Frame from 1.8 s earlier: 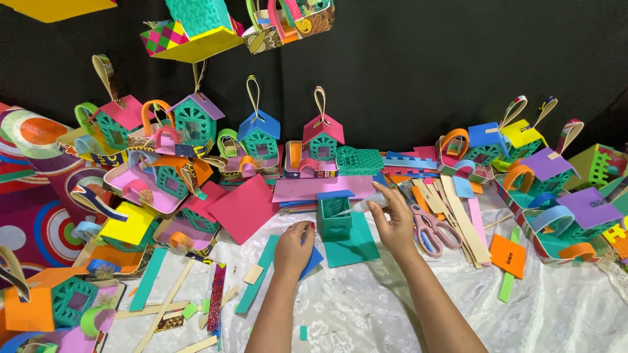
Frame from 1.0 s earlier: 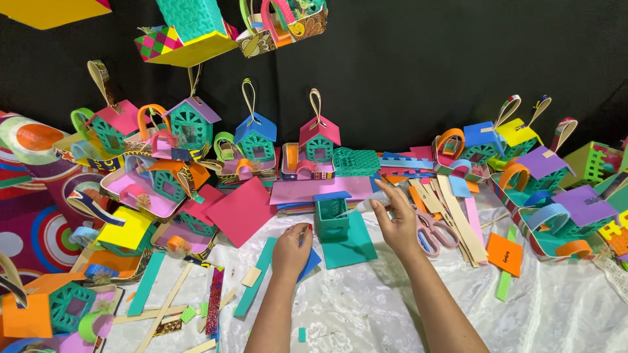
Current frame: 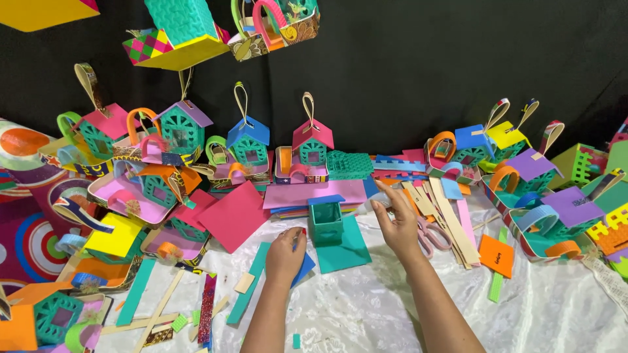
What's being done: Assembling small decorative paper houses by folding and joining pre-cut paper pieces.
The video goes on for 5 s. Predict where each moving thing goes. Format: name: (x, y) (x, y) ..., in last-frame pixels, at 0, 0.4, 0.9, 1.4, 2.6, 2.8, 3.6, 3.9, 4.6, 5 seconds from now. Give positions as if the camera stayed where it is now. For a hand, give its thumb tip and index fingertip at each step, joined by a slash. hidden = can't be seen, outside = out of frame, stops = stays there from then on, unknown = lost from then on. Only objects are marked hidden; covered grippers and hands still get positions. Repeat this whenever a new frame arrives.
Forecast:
right hand: (375, 201)/(377, 181) (382, 199)/(385, 178) stops

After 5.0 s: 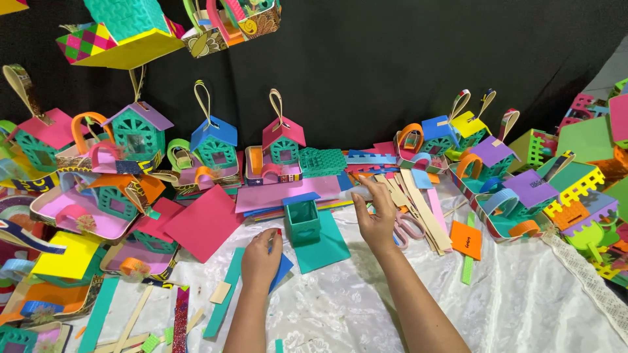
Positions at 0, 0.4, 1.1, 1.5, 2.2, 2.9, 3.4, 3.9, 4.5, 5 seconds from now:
small white glue bottle: (359, 193) (360, 194) (359, 194) (357, 195) (373, 187) (365, 192) (358, 194) (356, 198) (354, 205) (354, 205)
blue square roof piece: (283, 269) (283, 268) (283, 267) (283, 268) (282, 268) (265, 254) (272, 255) (275, 256) (271, 236) (296, 226)
left hand: (278, 236)/(277, 232) (278, 236)/(278, 232) (278, 236)/(277, 232) (278, 237)/(278, 232) (277, 237)/(277, 232) (244, 227)/(256, 225) (259, 230)/(261, 229) (262, 231)/(264, 232) (243, 222)/(254, 227) (280, 230)/(275, 217)
right hand: (357, 192)/(360, 175) (356, 192)/(360, 175) (355, 193)/(358, 177) (354, 194)/(356, 177) (382, 185)/(389, 171) (362, 195)/(367, 192) (354, 203)/(357, 194) (351, 208)/(359, 194) (291, 242)/(294, 219) (314, 220)/(311, 206)

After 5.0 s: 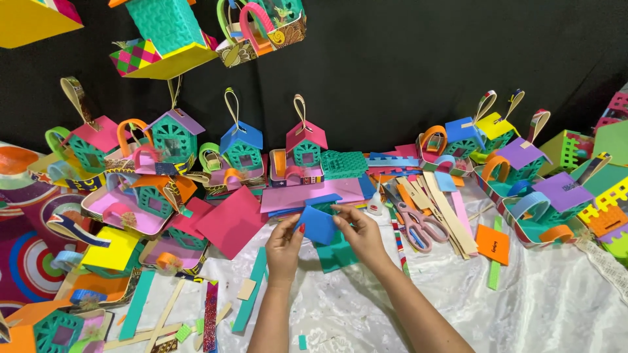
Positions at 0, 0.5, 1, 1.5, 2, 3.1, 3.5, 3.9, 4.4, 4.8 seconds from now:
blue square roof piece: (318, 226) (323, 221) (324, 220) (284, 213) (283, 223) (280, 221) (300, 229) stops
teal house on a flat teal base: (329, 241) (329, 241) (329, 241) (323, 224) (315, 233) (315, 226) (322, 231) (323, 233) (330, 231) (330, 232)
left hand: (303, 228)/(298, 216) (312, 231)/(304, 227) (307, 229)/(305, 220) (270, 223)/(269, 221) (263, 224)/(264, 214) (286, 238)/(274, 210) (304, 244)/(297, 210) stops
right hand: (335, 220)/(332, 206) (341, 218)/(342, 210) (347, 219)/(345, 209) (348, 243)/(353, 242) (328, 252)/(338, 208) (327, 237)/(324, 218) (344, 227)/(331, 223) (335, 234)/(326, 229) stops

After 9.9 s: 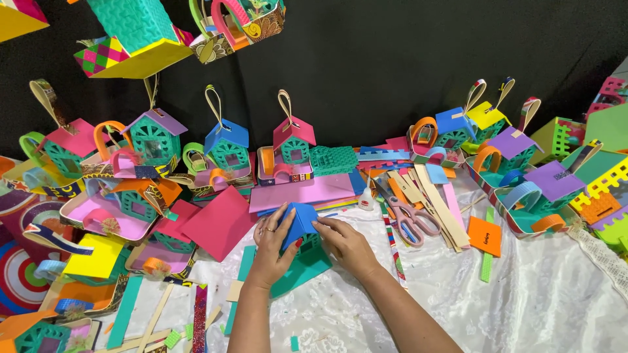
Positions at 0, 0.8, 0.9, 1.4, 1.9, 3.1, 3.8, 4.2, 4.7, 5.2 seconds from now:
left hand: (300, 242)/(294, 211) (299, 240)/(297, 212) (300, 240)/(295, 211) (301, 240)/(297, 210) (301, 237)/(301, 209) (303, 236)/(307, 210) (303, 237)/(314, 212) (315, 247)/(286, 207) (305, 237)/(306, 212) (305, 250)/(264, 207)
right hand: (325, 236)/(311, 223) (324, 236)/(311, 220) (320, 239)/(318, 212) (314, 241)/(311, 231) (313, 242)/(322, 225) (329, 229)/(315, 216) (331, 227)/(314, 217) (323, 229)/(317, 208) (325, 231)/(321, 211) (322, 236)/(329, 205)

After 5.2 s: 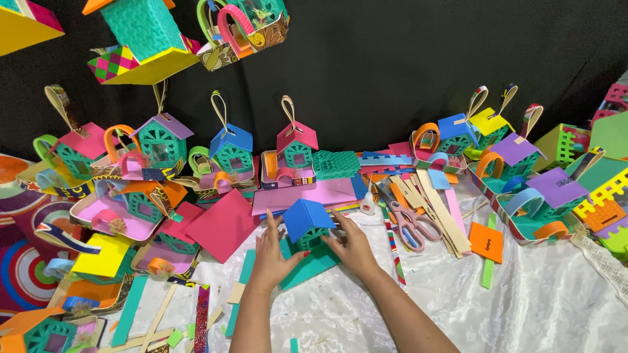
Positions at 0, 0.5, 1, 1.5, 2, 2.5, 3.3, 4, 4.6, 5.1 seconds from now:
blue square roof piece: (298, 220) (317, 221) (316, 225) stops
teal house on a flat teal base: (312, 234) (328, 238) (327, 242) stops
left hand: (306, 253)/(267, 209) (324, 259)/(285, 209) (325, 240)/(312, 205) (324, 240)/(319, 209) (322, 240)/(322, 212) (323, 242)/(321, 212) (322, 241)/(320, 212) (322, 241)/(322, 217) stops
right hand: (324, 239)/(331, 208) (334, 249)/(348, 201) (331, 250)/(336, 206) (330, 240)/(332, 208) (330, 240)/(331, 208) (329, 240)/(331, 208) (367, 209)/(381, 194) (371, 202)/(373, 188) (373, 197)/(376, 188) (390, 190)/(389, 169)

